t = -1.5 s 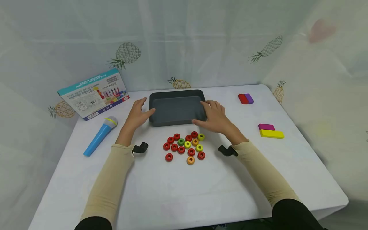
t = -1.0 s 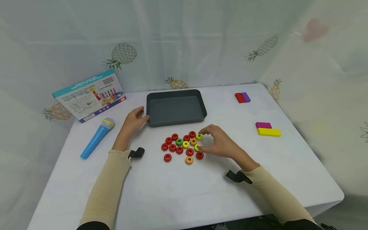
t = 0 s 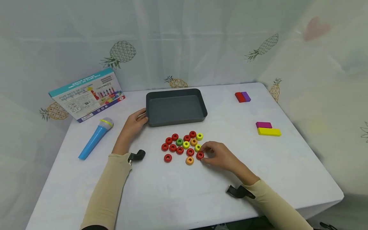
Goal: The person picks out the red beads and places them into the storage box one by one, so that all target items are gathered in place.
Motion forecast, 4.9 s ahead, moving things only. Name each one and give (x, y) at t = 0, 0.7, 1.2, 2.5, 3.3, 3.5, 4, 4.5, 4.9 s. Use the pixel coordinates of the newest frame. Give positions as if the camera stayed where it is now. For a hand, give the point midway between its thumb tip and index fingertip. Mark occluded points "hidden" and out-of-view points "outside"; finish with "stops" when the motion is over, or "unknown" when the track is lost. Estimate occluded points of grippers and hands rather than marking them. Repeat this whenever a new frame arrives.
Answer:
red ring bead: (200, 155) (198, 134) (188, 107) (183, 108) stops
red ring bead: (190, 152) (190, 152) (190, 152) (190, 152) (190, 152) (190, 152) (189, 153) (190, 150) (189, 142)
right hand: (202, 158) (200, 136) (190, 107) (185, 106) (187, 126) (188, 138) (190, 156) (190, 153) (189, 144)

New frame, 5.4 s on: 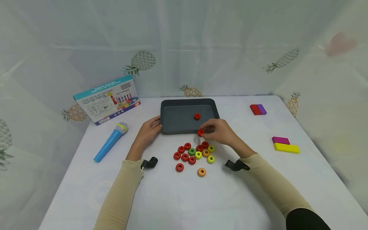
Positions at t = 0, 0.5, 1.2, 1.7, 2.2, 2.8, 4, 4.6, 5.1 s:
red ring bead: (201, 132) (201, 121) (199, 124) stops
red ring bead: (205, 144) (205, 144) (205, 144) (205, 144) (205, 144) (205, 144) (206, 123) (204, 116) (202, 119)
right hand: (203, 134) (202, 122) (201, 124) (202, 123) (207, 136) (206, 146) (207, 125) (205, 117) (205, 119)

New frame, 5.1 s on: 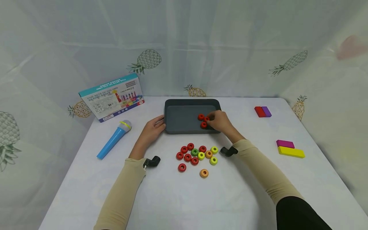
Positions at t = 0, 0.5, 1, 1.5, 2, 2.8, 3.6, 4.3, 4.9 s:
red ring bead: (202, 149) (202, 149) (202, 149) (202, 149) (203, 149) (204, 134) (204, 110) stops
right hand: (209, 119) (209, 118) (208, 129) (205, 146) (204, 151) (206, 135) (206, 110) stops

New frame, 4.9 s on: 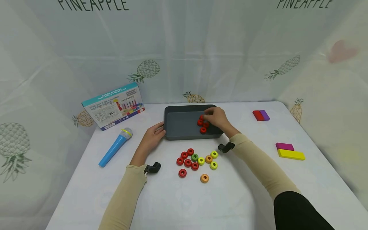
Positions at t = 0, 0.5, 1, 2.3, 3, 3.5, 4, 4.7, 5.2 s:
red ring bead: (190, 151) (190, 151) (190, 151) (189, 137) (189, 130) stops
right hand: (205, 114) (201, 125) (193, 147) (190, 139) (190, 131) (190, 131) (187, 138) (184, 159) (184, 157)

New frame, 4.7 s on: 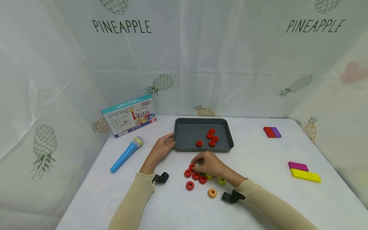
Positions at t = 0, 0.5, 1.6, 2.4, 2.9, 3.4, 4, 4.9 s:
red ring bead: (193, 167) (193, 165) (196, 136) stops
right hand: (192, 169) (193, 168) (197, 138) (197, 138) (198, 137) (198, 151) (194, 176) (195, 178)

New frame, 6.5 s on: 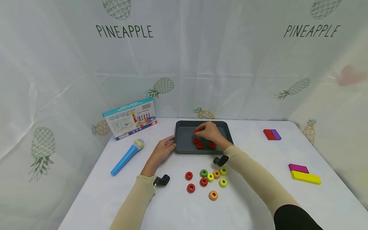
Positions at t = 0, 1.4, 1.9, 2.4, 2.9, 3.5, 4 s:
red ring bead: (204, 182) (204, 182) (204, 182) (205, 181) (205, 182) (204, 168) (204, 149)
right hand: (196, 133) (199, 136) (202, 166) (204, 184) (204, 186) (204, 171) (204, 151)

